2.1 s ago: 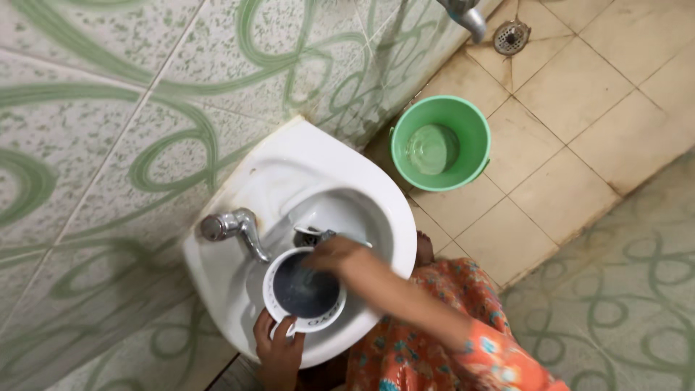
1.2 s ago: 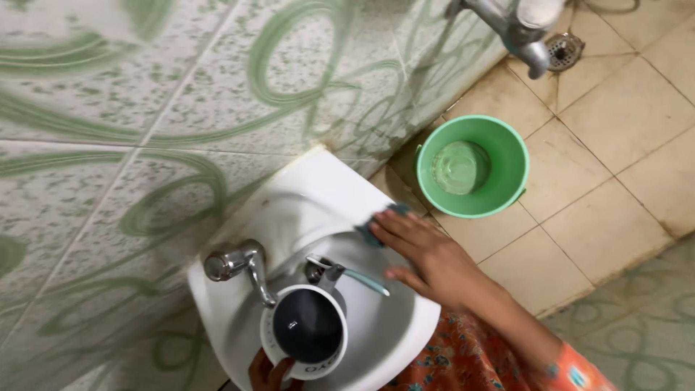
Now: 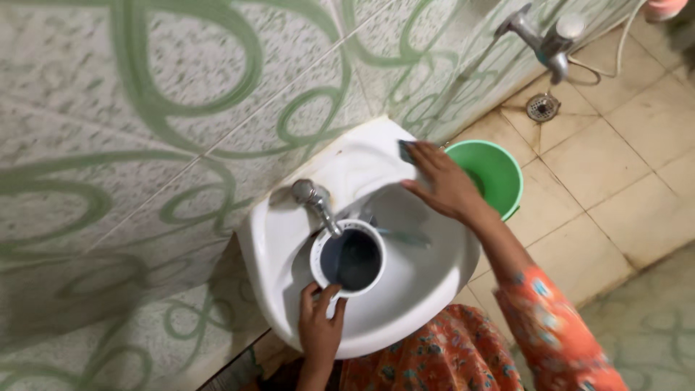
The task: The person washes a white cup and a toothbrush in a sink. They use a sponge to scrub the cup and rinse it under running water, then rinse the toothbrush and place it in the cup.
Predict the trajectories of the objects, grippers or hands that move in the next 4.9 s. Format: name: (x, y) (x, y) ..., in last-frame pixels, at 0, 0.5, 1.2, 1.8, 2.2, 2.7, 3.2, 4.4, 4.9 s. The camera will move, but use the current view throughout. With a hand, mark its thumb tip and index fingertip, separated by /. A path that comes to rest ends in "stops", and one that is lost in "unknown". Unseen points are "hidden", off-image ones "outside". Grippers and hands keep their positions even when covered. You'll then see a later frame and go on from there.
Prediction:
dark green scouring pad: (406, 151) (469, 225) (393, 307) (395, 310) (428, 278) (442, 248) (446, 246) (299, 233) (340, 229)
white plastic mug with spout: (349, 258) (359, 266) (365, 271) (369, 270) (369, 267) (368, 263) (372, 267) (344, 273) (344, 273)
left hand: (344, 300)/(338, 287) (362, 291)/(358, 280) (351, 286)/(350, 276) (357, 283)/(356, 274) (356, 283)/(359, 271) (353, 282)/(356, 268) (355, 283)/(361, 270) (293, 278)/(295, 264) (323, 270)/(321, 255)
right hand: (404, 183)/(413, 144) (459, 243)/(480, 220) (371, 325)/(390, 300) (380, 330)/(402, 308) (406, 293)/(429, 270) (423, 270)/(447, 250) (426, 256)/(454, 239) (296, 270)/(289, 237) (327, 254)/(341, 227)

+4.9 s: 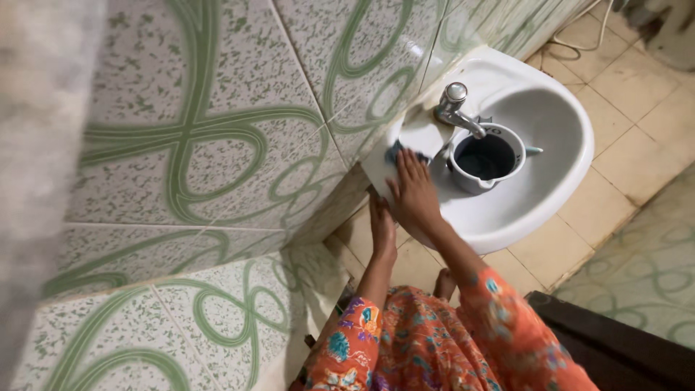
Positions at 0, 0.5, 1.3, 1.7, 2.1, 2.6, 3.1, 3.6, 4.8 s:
dark green scouring pad: (402, 154) (383, 154) (356, 137) (356, 137) (357, 144) (447, 133) (425, 135) (411, 136) (415, 143)
left hand: (383, 200)/(375, 190) (370, 177)/(361, 157) (348, 184)/(341, 165) (347, 183)/(338, 165) (348, 185)/(341, 166) (364, 181)/(357, 161) (357, 190)/(355, 163) (362, 187)/(358, 166) (410, 142)/(410, 138)
right hand: (390, 180)/(403, 153) (377, 185)/(386, 159) (348, 165)/(347, 139) (352, 166)/(353, 142) (361, 165)/(355, 152) (460, 141)/(457, 128) (412, 146)/(417, 121) (418, 148)/(412, 140) (425, 144)/(411, 132)

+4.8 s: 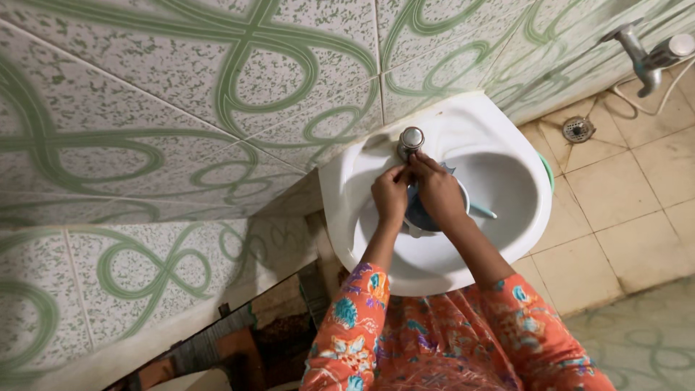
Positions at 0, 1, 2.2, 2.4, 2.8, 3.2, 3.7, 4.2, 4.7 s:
left hand: (408, 171)/(408, 167) (410, 168)/(411, 164) (413, 180)/(416, 172) (414, 176)/(417, 167) (414, 172)/(416, 164) (418, 175)/(418, 169) (417, 172)/(416, 170) (415, 171)/(422, 170) (417, 163)/(426, 170)

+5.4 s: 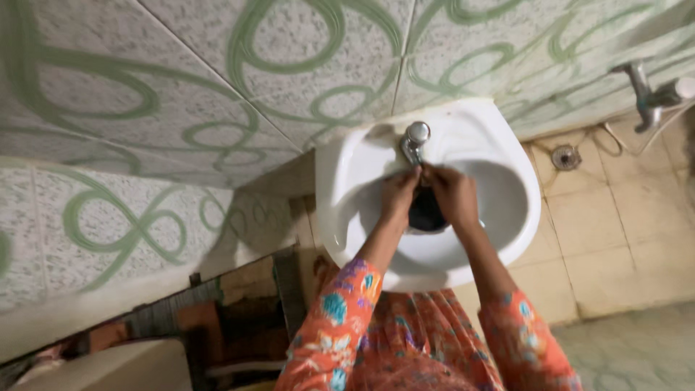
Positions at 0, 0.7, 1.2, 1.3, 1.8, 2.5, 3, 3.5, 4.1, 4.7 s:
left hand: (420, 171)/(423, 179) (421, 187)/(420, 179) (422, 184)/(422, 178) (423, 183)/(424, 179) (418, 181)/(422, 179) (415, 189)/(421, 187) (420, 190)/(416, 187) (430, 190)/(423, 188) (422, 175)/(415, 177) (430, 184)/(423, 188)
right hand: (429, 174)/(429, 164) (427, 191)/(429, 181) (428, 187)/(429, 178) (428, 188)/(429, 179) (426, 191)/(431, 178) (432, 192)/(436, 185) (440, 190)/(442, 181) (435, 184)/(435, 184) (432, 175)/(433, 179) (433, 183)/(435, 183)

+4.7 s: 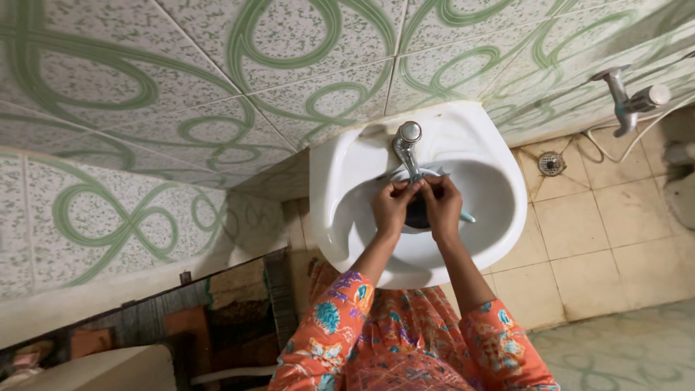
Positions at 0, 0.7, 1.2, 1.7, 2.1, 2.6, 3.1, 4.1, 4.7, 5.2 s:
dark green scouring pad: (416, 180) (415, 179) (409, 165) (411, 173) (412, 174) (408, 165) (406, 165) (404, 155) (420, 182) (507, 157)
left hand: (417, 181)/(410, 186) (416, 181)/(411, 186) (404, 165)/(400, 170) (403, 169)/(401, 172) (404, 181)/(401, 174) (403, 168)/(407, 170) (402, 169)/(407, 173) (375, 179)/(370, 154) (380, 188)/(374, 165) (386, 217)/(382, 184)
right hand: (420, 180)/(422, 180) (422, 180)/(421, 181) (417, 162)/(419, 164) (419, 168)/(419, 164) (414, 178)/(419, 168) (413, 161)/(417, 167) (410, 160)/(418, 162) (412, 170)/(403, 159) (419, 192)/(416, 186) (391, 224)/(393, 226)

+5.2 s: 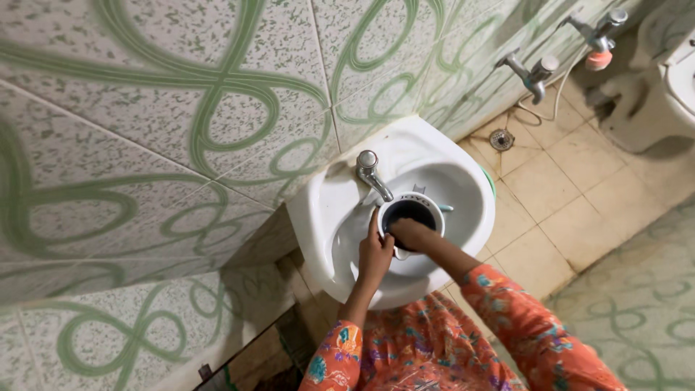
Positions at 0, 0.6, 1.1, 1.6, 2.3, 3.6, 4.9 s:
dark green scouring pad: (478, 146) (563, 88) (556, 67) (554, 74) (559, 69) (532, 67) (541, 62)
left hand: (389, 234)/(375, 205) (384, 246)/(368, 233) (390, 245)/(363, 245) (483, 204)/(467, 190) (485, 201)/(470, 185) (491, 196)/(478, 184) (494, 192)/(481, 179)
right hand: (396, 238)/(397, 239) (563, 88)/(560, 81) (560, 65)/(554, 58) (557, 78)/(550, 68) (564, 62)/(558, 59) (551, 59)/(533, 69) (546, 58)/(545, 59)

